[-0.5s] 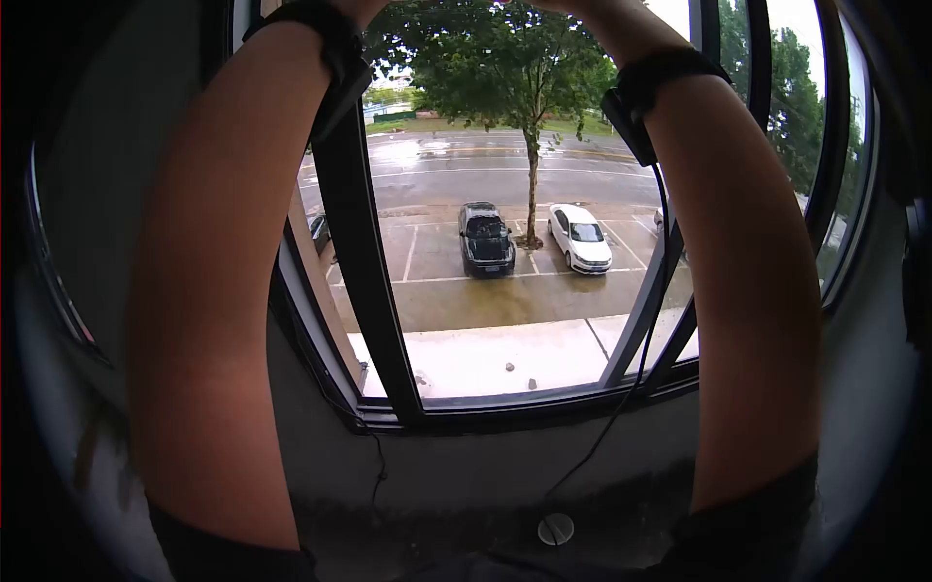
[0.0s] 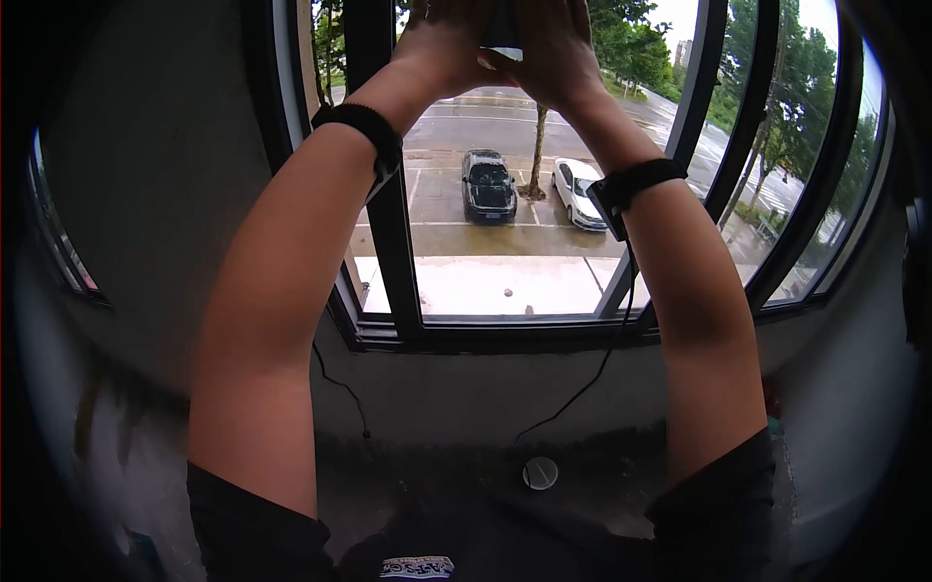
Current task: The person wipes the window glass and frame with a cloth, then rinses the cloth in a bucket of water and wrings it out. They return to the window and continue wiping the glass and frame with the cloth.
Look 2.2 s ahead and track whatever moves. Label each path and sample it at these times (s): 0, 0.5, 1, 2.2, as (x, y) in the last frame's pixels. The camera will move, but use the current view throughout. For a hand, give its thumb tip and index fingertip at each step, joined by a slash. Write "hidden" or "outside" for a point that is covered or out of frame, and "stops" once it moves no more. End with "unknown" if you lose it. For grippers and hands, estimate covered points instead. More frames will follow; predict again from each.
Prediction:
grey cloth: (502, 26) (485, 191) (491, 286) (612, 92)
left hand: (509, 74)/outside (485, 235)/(472, 176) (486, 312)/(477, 278) (601, 144)/(620, 68)
right hand: (485, 47)/outside (473, 230)/(483, 173) (487, 308)/(484, 276) (599, 118)/(625, 68)

